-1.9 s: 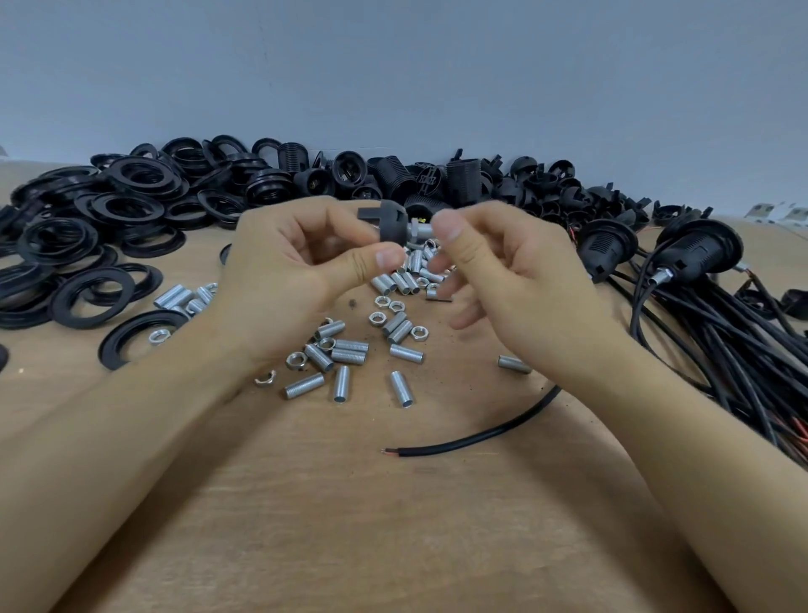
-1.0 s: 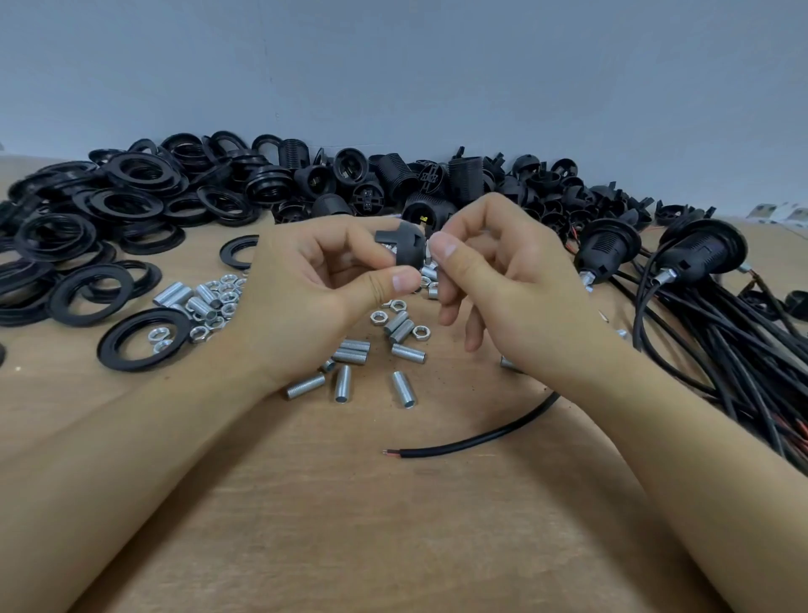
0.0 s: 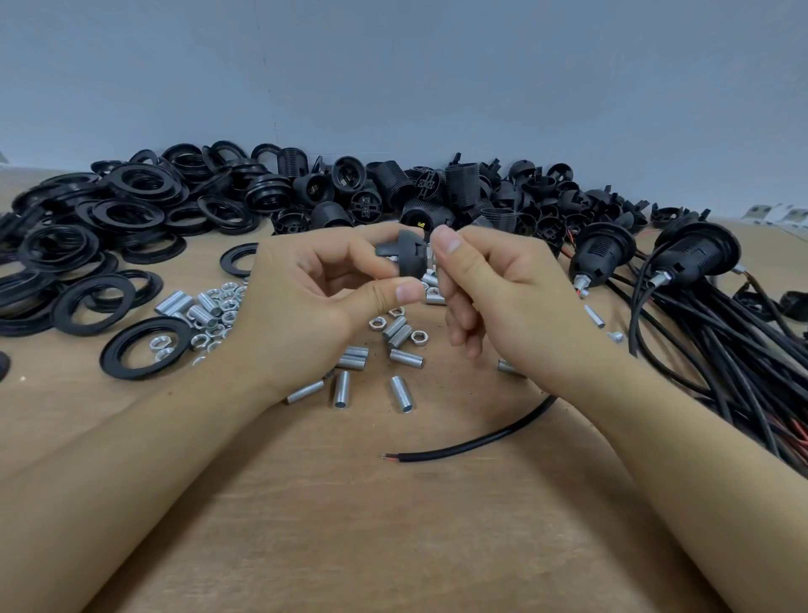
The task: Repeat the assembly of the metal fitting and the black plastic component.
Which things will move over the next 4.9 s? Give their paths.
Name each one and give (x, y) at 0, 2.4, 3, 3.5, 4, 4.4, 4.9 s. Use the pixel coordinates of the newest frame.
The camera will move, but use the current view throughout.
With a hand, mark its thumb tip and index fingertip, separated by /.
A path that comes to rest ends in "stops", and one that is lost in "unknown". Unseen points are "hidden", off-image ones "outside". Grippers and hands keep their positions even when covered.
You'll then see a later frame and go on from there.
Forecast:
black plastic socket cap: (409, 253) (381, 276) (382, 278) (382, 281) (382, 281) (382, 272) (359, 247)
threaded metal tube with nut: (431, 255) hidden hidden hidden hidden hidden (377, 225)
black cable with red and black leads: hidden hidden hidden hidden (620, 260) (660, 216) (608, 240)
left hand: (422, 295)/(393, 286) (414, 291)/(398, 261) (417, 293)/(400, 264) (419, 294)/(405, 270) (418, 296)/(403, 270) (415, 293)/(401, 258) (404, 256)/(366, 231)
right hand: (435, 229)/(448, 295) (621, 305)/(644, 296) (623, 266)/(628, 250) (668, 210)/(679, 223) (617, 241)/(648, 266) (710, 124)/(644, 176) (564, 185)/(532, 178)

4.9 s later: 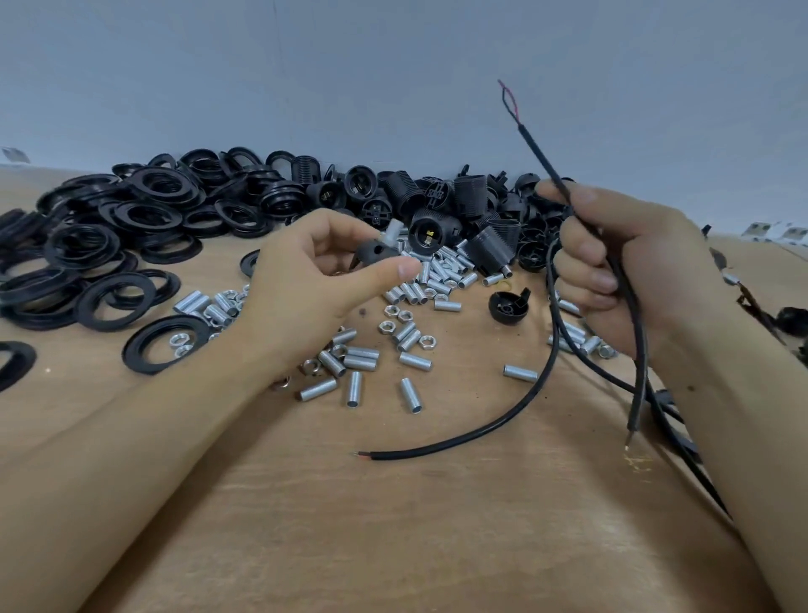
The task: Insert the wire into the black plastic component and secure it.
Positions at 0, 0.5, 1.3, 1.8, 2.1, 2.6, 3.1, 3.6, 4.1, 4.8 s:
black plastic socket cap: (375, 253) (371, 235) (399, 266) (387, 239) (435, 250) (607, 235) (602, 242) (517, 260) (528, 260) (510, 315)
threaded metal tube with nut: (393, 233) hidden hidden hidden (418, 258) (588, 241) (610, 268) hidden hidden hidden
black cable with red and black leads: (612, 253) (562, 234) (566, 222) (539, 209) (512, 234) (512, 263) (637, 365) hidden hidden hidden
black threaded socket body: (346, 225) (346, 225) (346, 225) (346, 225) (346, 225) (346, 225) (346, 225) (357, 239) (343, 223) (409, 246)
left hand: (418, 263)/(381, 239) (359, 201)/(378, 219) (388, 223)/(414, 250) (380, 220)/(378, 218) (409, 271)/(414, 242) (426, 291)/(433, 280) (364, 236)/(374, 253) (369, 267)/(351, 209) (354, 249)/(349, 196) (427, 281)/(423, 209)
right hand: (571, 200)/(541, 192) (563, 194)/(555, 216) (595, 196)/(597, 201) (552, 185)/(543, 200) (496, 210)/(477, 234) (607, 202)/(585, 220) (588, 219)/(572, 227) (484, 243)/(474, 250) (489, 242)/(480, 259) (471, 234)/(456, 249)

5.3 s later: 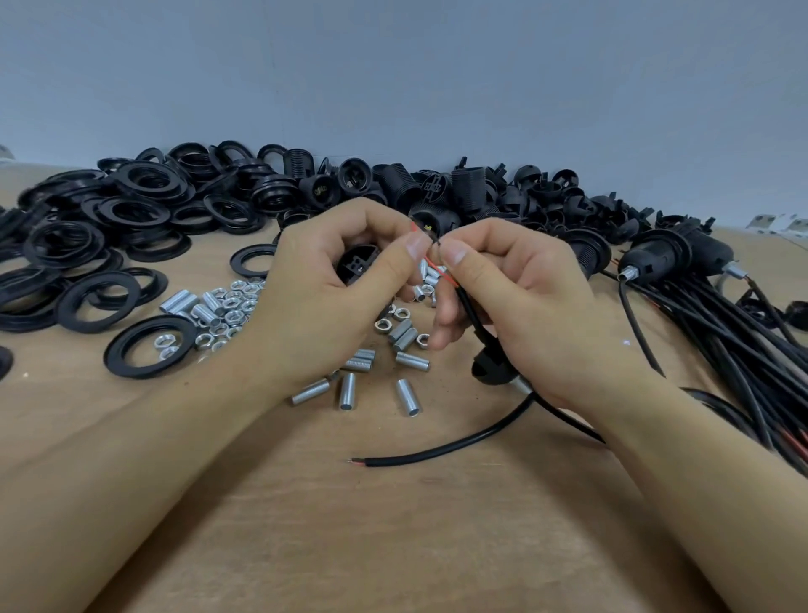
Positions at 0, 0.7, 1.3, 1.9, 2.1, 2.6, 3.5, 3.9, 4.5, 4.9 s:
black plastic socket cap: (494, 364) (525, 342) (509, 365) (515, 370) (510, 374) (511, 374) (491, 369) (494, 373) (498, 361) hidden
threaded metal tube with nut: (520, 384) (549, 372) (544, 391) (546, 395) (542, 398) (540, 399) hidden hidden hidden hidden
black cable with red and black leads: (574, 423) (611, 439) (602, 442) (600, 453) (597, 454) (597, 459) (583, 432) (587, 431) hidden hidden
black threaded socket body: (360, 264) (375, 276) (378, 282) (385, 288) (385, 290) (387, 294) (391, 298) (393, 300) (383, 285) (385, 294)
left hand: (419, 239)/(421, 252) (435, 286)/(419, 261) (437, 285)/(398, 248) (441, 299)/(400, 257) (440, 300)/(402, 257) (446, 300)/(404, 260) (435, 306)/(405, 273) (438, 314)/(405, 279) (442, 285)/(395, 262) (442, 303)/(401, 273)
right hand: (446, 249)/(434, 267) (463, 233)/(459, 250) (429, 283)/(438, 304) (443, 282)/(457, 317) (437, 291)/(448, 318) (432, 287)/(451, 321) (418, 278)/(419, 288) (421, 292)/(427, 300) (425, 260)/(406, 248) (418, 294)/(415, 304)

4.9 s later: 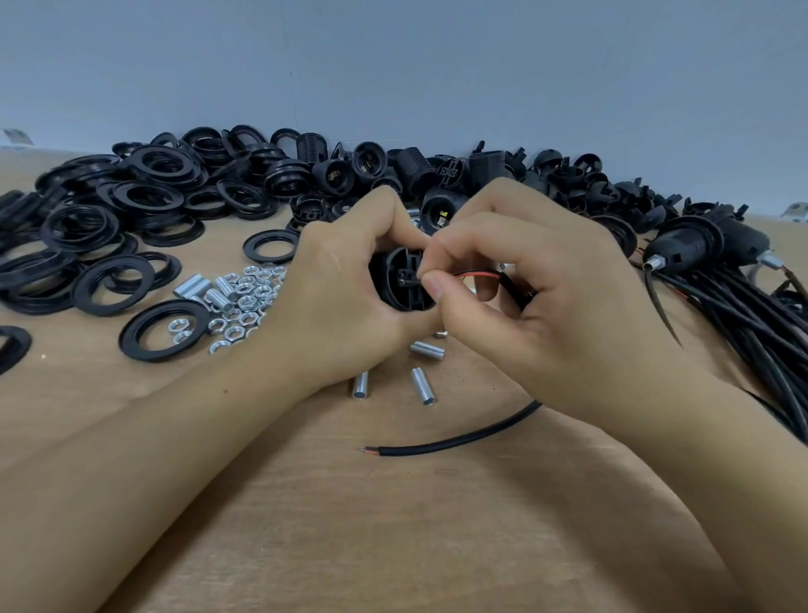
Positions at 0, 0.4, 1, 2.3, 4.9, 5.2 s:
black plastic socket cap: hidden hidden hidden (541, 363) (455, 263) (441, 272)
threaded metal tube with nut: hidden hidden hidden hidden (488, 283) (473, 291)
black cable with red and black leads: hidden hidden hidden (676, 454) (511, 294) (497, 300)
black threaded socket body: (401, 278) (405, 279) (403, 285) (394, 267) (408, 252) (408, 262)
left hand: (459, 289)/(418, 258) (459, 290)/(417, 259) (449, 294)/(415, 266) (453, 308)/(408, 229) (369, 152)/(428, 250) (378, 163)/(385, 256)
right hand: (436, 279)/(432, 289) (435, 278)/(432, 291) (431, 275)/(430, 286) (525, 417)/(516, 348) (413, 301)/(432, 266) (396, 315)/(421, 258)

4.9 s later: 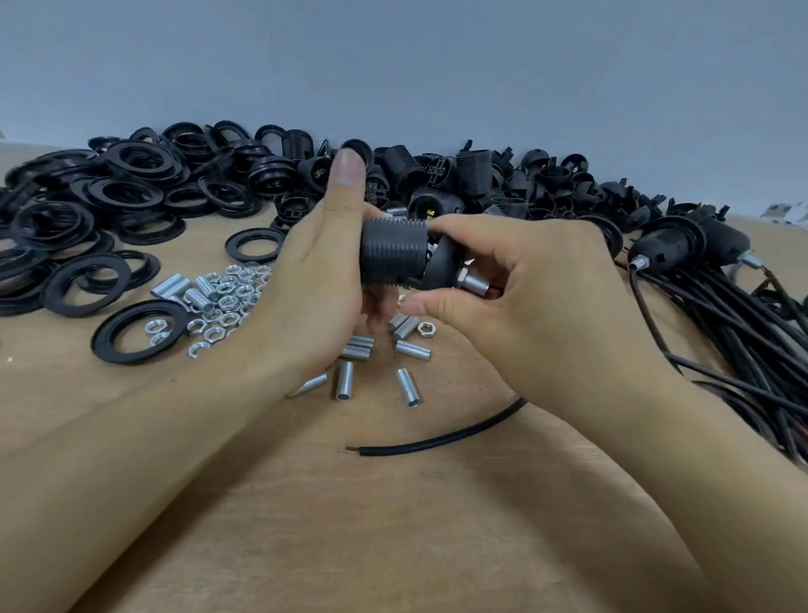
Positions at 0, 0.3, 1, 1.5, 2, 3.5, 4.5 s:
black plastic socket cap: (441, 262) (427, 272) (416, 288) (531, 180) (475, 234) (459, 263) (460, 267)
threaded metal tube with nut: (473, 282) (458, 291) (449, 304) (555, 205) (507, 250) (487, 282) (486, 285)
black cable with red and black leads: (497, 293) (482, 299) (478, 312) (588, 338) (718, 368) (752, 384) (514, 294)
black threaded socket body: (393, 250) (393, 262) (376, 286) (484, 156) (430, 222) (419, 253) (423, 260)
black plastic ring: (255, 244) (255, 244) (255, 244) (265, 241) (271, 238) (387, 244) (393, 251)
left hand: (352, 148)/(413, 249) (361, 159)/(369, 254) unknown
right hand: (398, 301)/(418, 265) (380, 315)/(406, 257) (381, 333)/(376, 263) (480, 205)/(499, 166) (440, 263)/(453, 221) (434, 295)/(431, 268) (434, 298)/(435, 274)

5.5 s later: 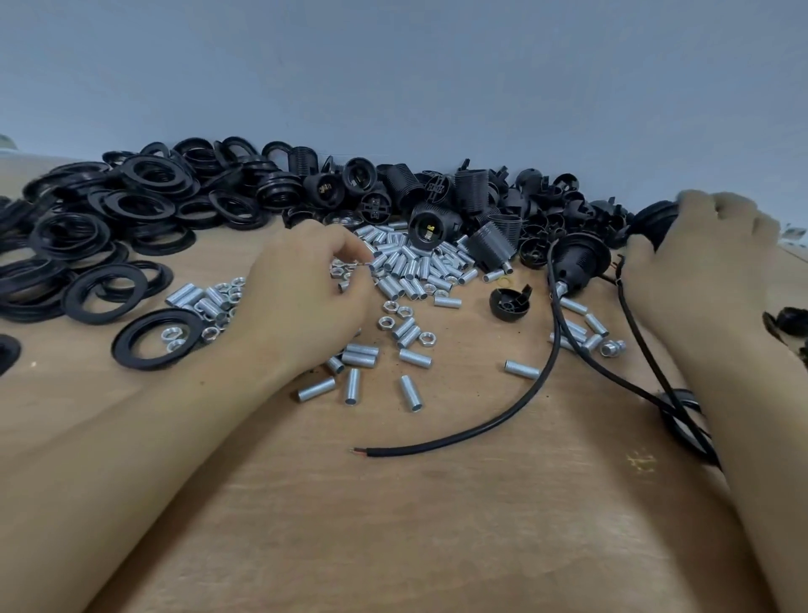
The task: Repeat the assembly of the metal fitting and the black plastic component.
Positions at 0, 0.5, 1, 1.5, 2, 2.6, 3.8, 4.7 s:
black plastic socket cap: (615, 264) (684, 256) stops
threaded metal tube with nut: (629, 284) (695, 278) stops
black cable with red and black leads: (666, 331) (744, 343) stops
black threaded socket body: (659, 225) (672, 237) stops
black plastic ring: (650, 220) (666, 223) stops
threaded metal tube: (447, 301) (447, 301) (454, 299) (409, 311) (397, 317) hidden (429, 252) (423, 275)
metal hex nut: (427, 337) (427, 337) (427, 337) (427, 337) (409, 327) (454, 351) stops
left hand: (361, 261)/(373, 258) (351, 286)/(364, 276) (360, 286)/(364, 276) (395, 301)/(402, 292) (394, 312)/(414, 306) (394, 301)/(410, 291) (406, 255)/(419, 236) (403, 265)/(422, 275)
right hand: (644, 241)/(683, 213) (469, 279)/(455, 277) (459, 283)/(447, 279) (460, 290)/(429, 288) (400, 327)/(386, 310) (437, 287)/(420, 276) (437, 261)/(433, 246) (433, 273)/(424, 265)

